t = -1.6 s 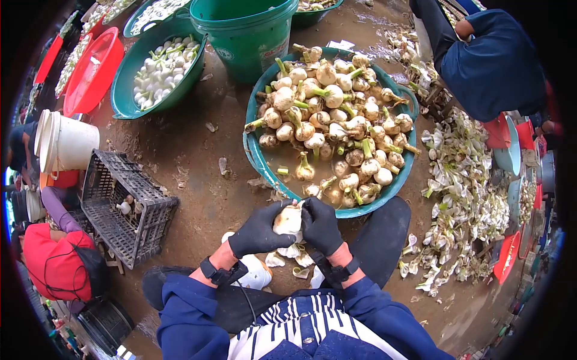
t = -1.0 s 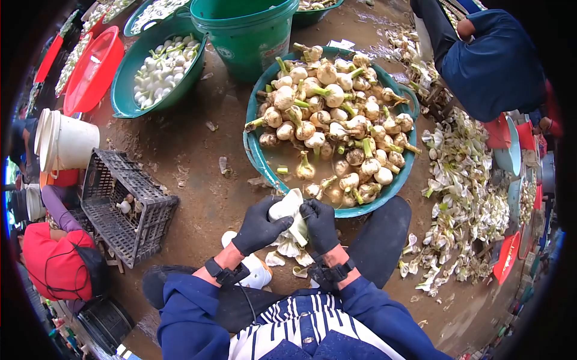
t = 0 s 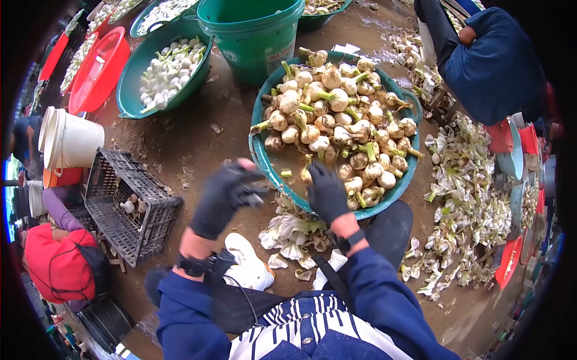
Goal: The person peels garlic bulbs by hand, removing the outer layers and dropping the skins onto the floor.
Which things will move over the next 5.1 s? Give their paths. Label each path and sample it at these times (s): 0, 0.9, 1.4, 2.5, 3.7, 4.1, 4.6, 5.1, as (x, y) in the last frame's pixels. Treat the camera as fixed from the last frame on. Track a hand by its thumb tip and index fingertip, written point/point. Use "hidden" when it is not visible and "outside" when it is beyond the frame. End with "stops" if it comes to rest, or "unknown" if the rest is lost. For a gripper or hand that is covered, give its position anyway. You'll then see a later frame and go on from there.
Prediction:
garlic bulb: (307, 175) (281, 192) (274, 190) (282, 201) (290, 217) (294, 230) (146, 100) hidden
small knife: (256, 190) hidden hidden hidden hidden hidden hidden (272, 208)
left hand: (240, 172)/(252, 167) (278, 201)/(276, 180) (282, 204)/(268, 184) (270, 199)/(284, 182) (295, 225)/(292, 202) (290, 232)/(299, 220) (118, 141)/(159, 109) (269, 194)/(277, 186)
right hand: (310, 185)/(311, 168) (307, 197)/(310, 183) (289, 200)/(292, 193) (316, 213)/(309, 193) (303, 215)/(304, 213) (316, 211)/(318, 212) (305, 238)/(308, 229) (313, 196)/(314, 184)

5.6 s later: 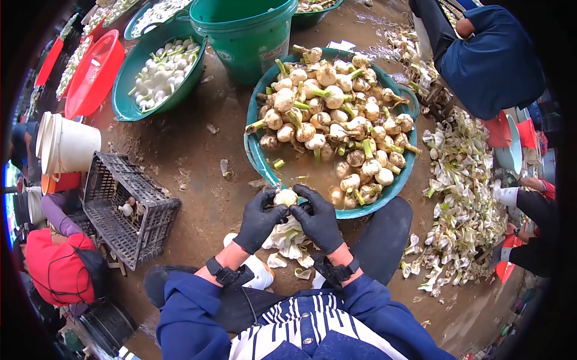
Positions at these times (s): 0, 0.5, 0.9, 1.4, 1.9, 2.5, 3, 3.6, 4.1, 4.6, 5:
garlic bulb: (286, 199) (284, 203) (284, 205) (287, 207) (286, 212) (288, 218) (287, 218) (288, 223) (262, 206) hidden hidden
garlic bulb: (336, 196) (336, 196) (336, 196) (336, 196) (336, 196) (336, 196) (336, 196) (336, 196) (336, 196) (336, 196) (300, 178)
left hand: (284, 207)/(282, 192) (286, 212)/(281, 198) (285, 213)/(281, 200) (278, 210)/(288, 191) (291, 219)/(292, 195) (293, 224)/(295, 202) (297, 223)/(291, 196) (288, 228)/(292, 196) (258, 189)/(274, 191) (220, 117)/(230, 118) (294, 253)/(285, 247)
right hand: (293, 207)/(297, 189) (299, 205)/(298, 201) (299, 205)/(302, 205) (322, 207)/(318, 196) (302, 217)/(301, 210) (301, 218)/(303, 214) (301, 214)/(302, 210) (298, 209)/(299, 211) (300, 235)/(304, 234) (293, 253)/(291, 245) (293, 186)/(306, 171)

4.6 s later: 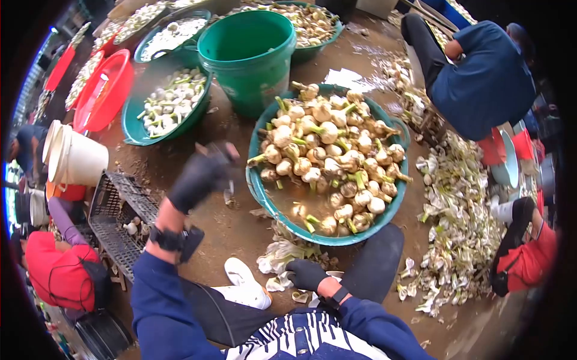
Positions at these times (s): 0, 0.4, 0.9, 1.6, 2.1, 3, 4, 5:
garlic bulb: (299, 211) (297, 209) (288, 223) (283, 220) (285, 226) (287, 235) (287, 239) (284, 241)
small knife: hidden hidden hidden hidden hidden hidden (275, 243) (281, 221)
left hand: (226, 156)/(234, 157) (289, 276)/(281, 270) (276, 223)/(279, 218) (282, 229)/(276, 213) (282, 237)/(280, 219) (292, 247)/(289, 220) (292, 251)/(289, 231) (283, 250)/(289, 219)
right hand: (289, 276)/(287, 270) (291, 216)/(302, 202) (283, 233)/(292, 209) (298, 227)/(300, 222) (299, 232)/(302, 231) (298, 240)/(299, 233) (299, 238)/(301, 237) (295, 247)/(295, 242)

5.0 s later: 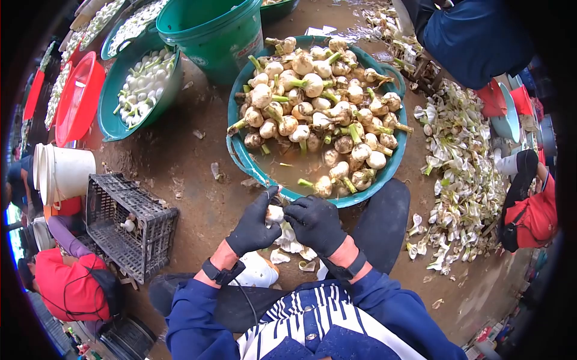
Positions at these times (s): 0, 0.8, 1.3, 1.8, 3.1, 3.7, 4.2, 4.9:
garlic bulb: (323, 186) (323, 186) (323, 186) (323, 177) (281, 198) (276, 199) (278, 200) (281, 201)
small knife: (270, 191) hidden hidden hidden (262, 203) (262, 204) (257, 205) (268, 206)
left hand: (277, 223)/(278, 187) (280, 228)/(281, 205) (104, 84)/(121, 67) (296, 246)/(293, 235) (278, 204)/(273, 189) (281, 207)/(268, 195) (274, 207)/(270, 189) (286, 212)/(271, 192)
right hand: (290, 218)/(289, 212) (312, 205)/(314, 204) (307, 236)/(302, 234) (318, 184)/(317, 177) (295, 203)/(299, 198) (292, 205)/(295, 202) (312, 199)/(312, 196) (285, 204)/(288, 184)

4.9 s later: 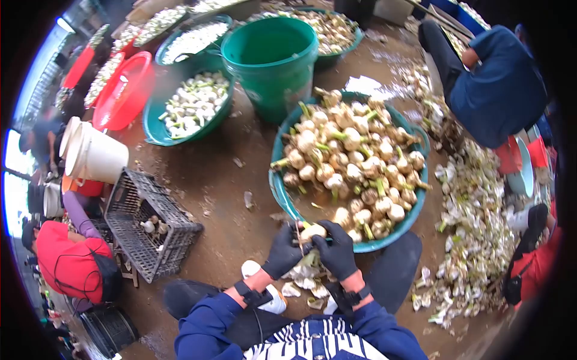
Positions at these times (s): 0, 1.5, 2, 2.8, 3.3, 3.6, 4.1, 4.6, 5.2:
garlic bulb: (312, 235) (308, 238) (305, 234) (310, 250) (312, 249) (310, 243) (310, 241) (308, 240) (309, 247)
small knife: (298, 238) hidden hidden (308, 257) (303, 246) (299, 240) (299, 237) (297, 235) (295, 240)
left hand: (314, 246)/(304, 227) (309, 240)/(305, 226) (296, 234)/(303, 220) (316, 263)/(317, 244) (318, 262)/(315, 237) (312, 258)/(307, 224) (311, 255)/(306, 222) (314, 253)/(308, 235) (307, 258)/(313, 233)
right hand: (315, 238)/(320, 221) (320, 233)/(321, 231) (350, 233)/(344, 223) (322, 245)/(324, 242) (321, 244)/(323, 242) (321, 246)/(324, 246) (320, 250)/(321, 248) (319, 248)/(320, 243) (334, 240)/(333, 241)

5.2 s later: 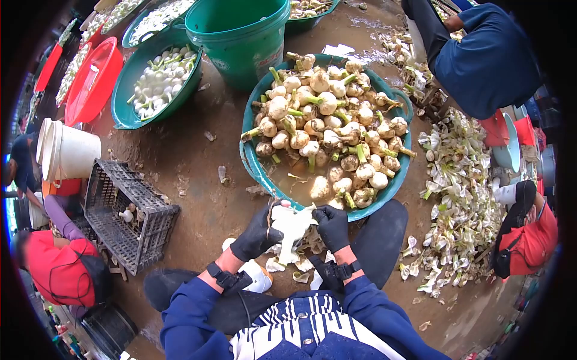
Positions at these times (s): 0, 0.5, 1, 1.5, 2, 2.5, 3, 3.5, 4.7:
garlic bulb: (286, 222) (280, 215) (286, 222) (278, 210) hidden hidden hidden hidden hidden
garlic bulb: (319, 188) (319, 188) (319, 188) (319, 188) (319, 188) (314, 188) (290, 201) (283, 202) (288, 215)
small knife: (270, 216) (271, 215) (283, 216) (264, 198) hidden hidden hidden hidden hidden
left hand: (284, 235)/(290, 206) (286, 229)/(279, 194) (290, 230)/(284, 191) (279, 217)/(272, 185) (196, 158)/(209, 146) (287, 256)/(291, 241) (287, 205)/(283, 191) (285, 213)/(274, 193) (282, 217)/(294, 201)
right hand: (313, 212)/(313, 213) (307, 230)/(310, 213) (299, 217)/(302, 213) (307, 217)/(311, 205) (317, 219)/(321, 207) (314, 199)/(319, 178) (292, 218)/(306, 189) (299, 206)/(300, 204) (305, 220)/(305, 212)

